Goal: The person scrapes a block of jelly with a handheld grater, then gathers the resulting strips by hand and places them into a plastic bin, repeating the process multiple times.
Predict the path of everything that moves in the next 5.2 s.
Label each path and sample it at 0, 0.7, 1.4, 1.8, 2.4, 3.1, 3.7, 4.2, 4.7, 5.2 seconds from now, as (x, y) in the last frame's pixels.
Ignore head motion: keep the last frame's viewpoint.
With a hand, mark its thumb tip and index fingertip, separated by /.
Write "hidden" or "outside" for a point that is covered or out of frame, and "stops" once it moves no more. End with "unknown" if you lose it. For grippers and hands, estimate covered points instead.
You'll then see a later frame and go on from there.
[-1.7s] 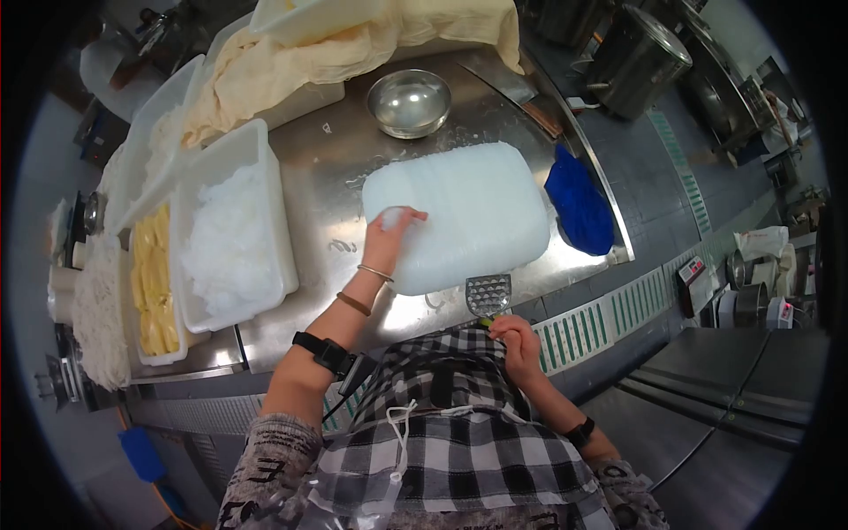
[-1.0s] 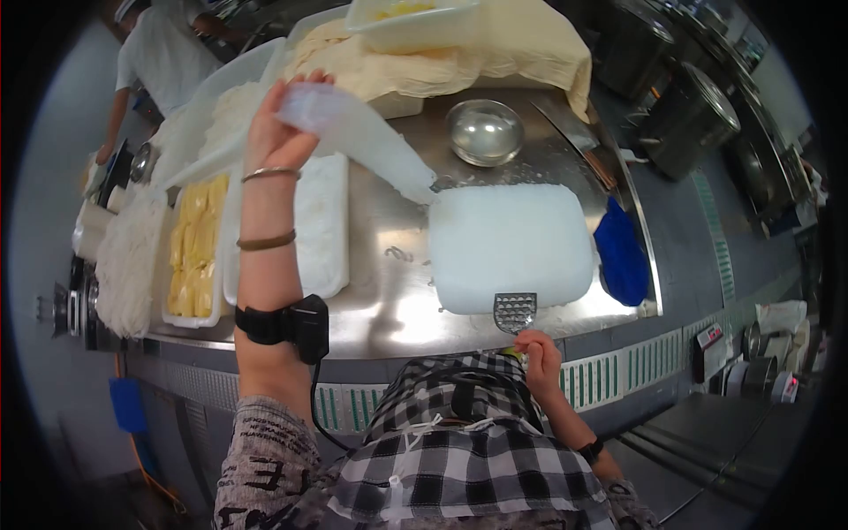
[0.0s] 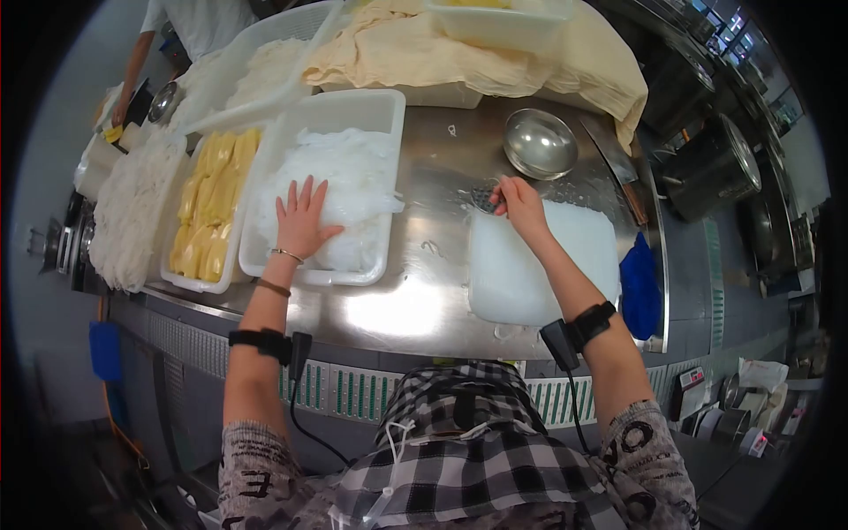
perforated metal handheld grater: (482, 199) (478, 191) (479, 244) (489, 277) (490, 328) (549, 350) (558, 342) (550, 329) (557, 315) (495, 181)
bunch of translucent jelly strips: hidden hidden hidden (510, 268) (510, 268) (504, 250) (502, 247) (466, 201) (354, 135) hidden
left hand: (328, 225)/(323, 184) (417, 280)/(425, 256) (455, 214)/(476, 234) (472, 212)/(481, 238) (507, 233)/(477, 238) (468, 236)/(462, 240) (462, 245)/(459, 243) (403, 148)/(401, 135) (332, 130)/(331, 133) (471, 304)/(463, 292)
right hand: (502, 178)/(496, 193) (490, 165)/(487, 181) (488, 237)/(486, 250) (491, 291)/(487, 296) (479, 369)/(485, 364) (545, 382)/(542, 379) (560, 371)/(555, 368) (558, 355)/(549, 355) (570, 340)/(560, 340) (508, 152)/(503, 170)

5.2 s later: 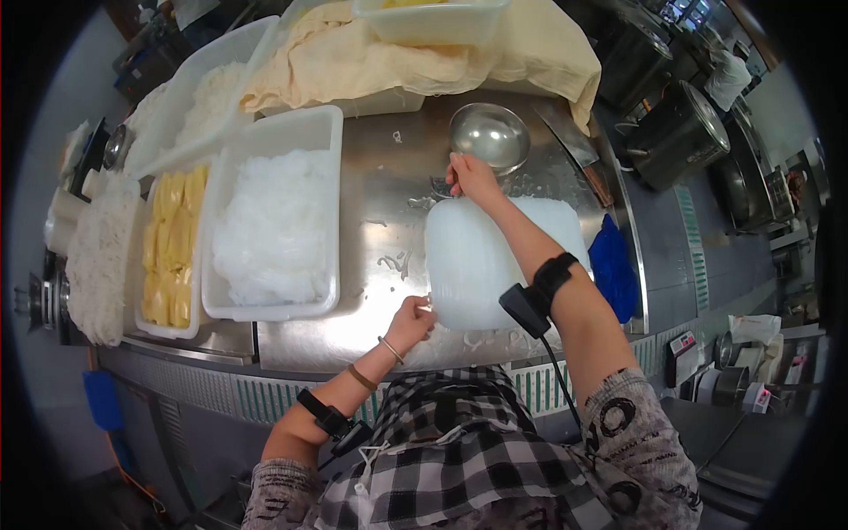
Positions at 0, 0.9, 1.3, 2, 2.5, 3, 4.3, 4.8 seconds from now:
perforated metal handheld grater: (443, 187) (450, 250) (465, 300) (473, 344) (513, 345) (521, 338) (468, 199) (471, 224)
bunch of translucent jelly strips: hidden hidden (472, 279) (472, 279) (471, 264) (389, 121) hidden hidden
left hand: (435, 315)/(426, 303) (447, 320)/(427, 291) (441, 328)/(427, 291) (447, 327)/(475, 289) (475, 264)/(478, 254) (373, 58)/(388, 62) (325, 219)/(334, 202) (457, 274)/(452, 255)
right hand: (452, 155)/(450, 174) (461, 240)/(459, 256) (476, 307)/(469, 311) (472, 377)/(476, 375) (531, 363)/(523, 368) (550, 343)/(538, 352) (478, 171)/(474, 189) (481, 202)/(478, 221)

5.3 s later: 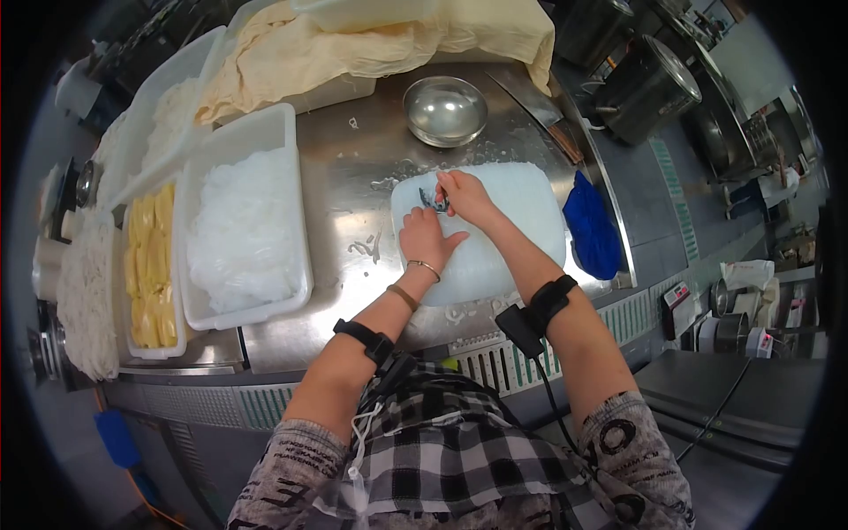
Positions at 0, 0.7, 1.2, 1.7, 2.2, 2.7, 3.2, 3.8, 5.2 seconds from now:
perforated metal handheld grater: (435, 197) (435, 198) (440, 211) (452, 257) (466, 300) (475, 318) (509, 331) (509, 317) (457, 165)
bunch of translucent jelly strips: hidden hidden hidden (469, 254) (469, 254) (469, 254) (456, 230) (318, 119) hidden
small jelly scrap: (419, 213) (432, 268) hidden hidden hidden hidden hidden hidden hidden
left hand: (452, 233)/(436, 222) (427, 265)/(431, 265) (185, 258)/(191, 251) (364, 267)/(367, 255) (436, 285)/(451, 258) (448, 285)/(485, 259) (432, 198)/(439, 192) (250, 54)/(273, 44) (325, 232)/(328, 212)
right hand: (439, 174)/(439, 193) (440, 174)/(440, 192) (448, 188)/(447, 208) (464, 250)/(459, 263) (470, 331)/(468, 328) (485, 347)/(481, 346) (532, 352)/(521, 356) (535, 333)/(523, 339) (470, 138)/(467, 157)

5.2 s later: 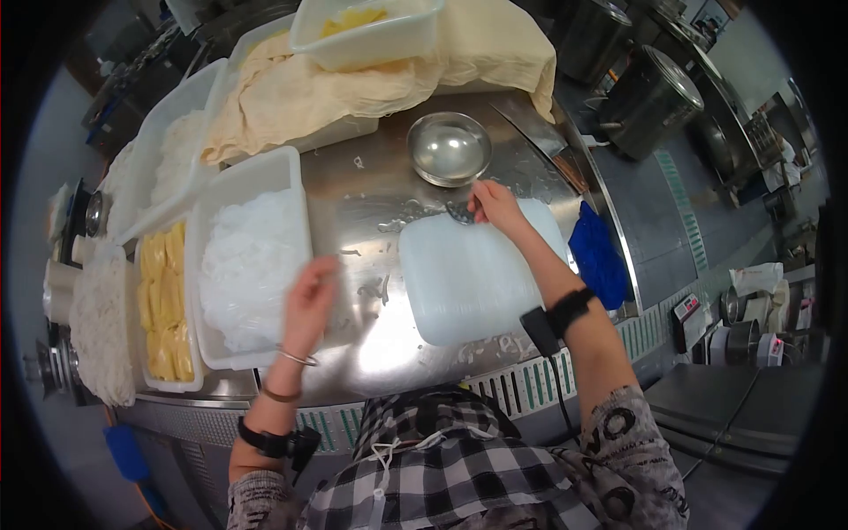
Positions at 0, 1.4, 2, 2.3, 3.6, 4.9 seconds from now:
perforated metal handheld grater: (461, 209) (501, 327) (522, 344) (570, 344) (552, 336) (569, 338)
bunch of translucent jelly strips: hidden (484, 267) (484, 267) (491, 286) (255, 236) hidden
left hand: (334, 286)/(336, 267) (434, 329)/(418, 287) (490, 328)/(519, 294) (499, 309)/(511, 293) (195, 252)/(189, 252) (346, 245)/(344, 210)
right hand: (474, 181)/(471, 200) (509, 347)/(504, 346) (539, 369)/(531, 369) (597, 368)/(582, 368) (589, 348)/(572, 352) (606, 354)/(589, 356)

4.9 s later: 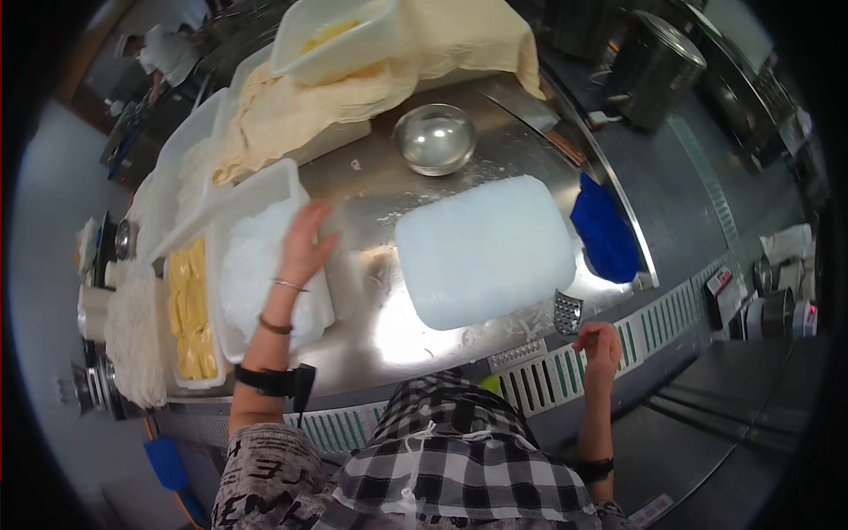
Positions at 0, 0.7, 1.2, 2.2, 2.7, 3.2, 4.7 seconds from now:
perforated metal handheld grater: (567, 313) (586, 341) (585, 350) (604, 320) (545, 335) (580, 354) (422, 143)
handful of jelly scraps: hidden (459, 211) (440, 278) (423, 352) (482, 327) (515, 318) hidden
left hand: (336, 238)/(329, 207) (458, 222)/(463, 212) (439, 279)/(438, 272) (430, 365)/(421, 344) (490, 344)/(487, 325) (519, 336)/(521, 323) (265, 295)/(258, 277)
right hand: (608, 328)/(591, 332) (624, 358)/(605, 361) (621, 365)/(602, 369) (604, 330)/(602, 334) (516, 351)/(521, 350) (579, 371)/(573, 371) (433, 132)/(431, 144)

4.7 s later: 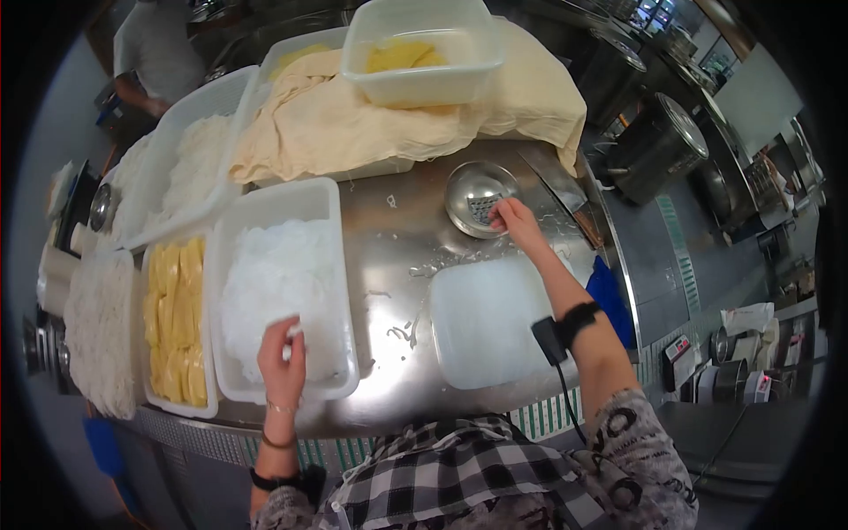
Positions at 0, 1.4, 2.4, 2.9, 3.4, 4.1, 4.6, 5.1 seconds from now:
perforated metal handheld grater: (485, 208) (565, 250) (587, 327) (589, 365) (605, 380) (610, 380) stops
bunch of translucent jelly strips: hidden hidden (589, 300) (589, 300) (587, 326) (590, 328) (583, 330) (592, 327)
left hand: (301, 343)/(295, 321) (560, 400)/(573, 381) (568, 389)/(576, 365) (553, 402)/(565, 394) (572, 347)/(582, 321) (582, 333)/(581, 318) (574, 323)/(576, 319) (583, 330)/(585, 321)
right hand: (501, 202)/(493, 211) (578, 229)/(571, 242) (607, 320)/(597, 331) (602, 376)/(593, 380) (615, 394)/(608, 397) (622, 395)/(616, 397) stops

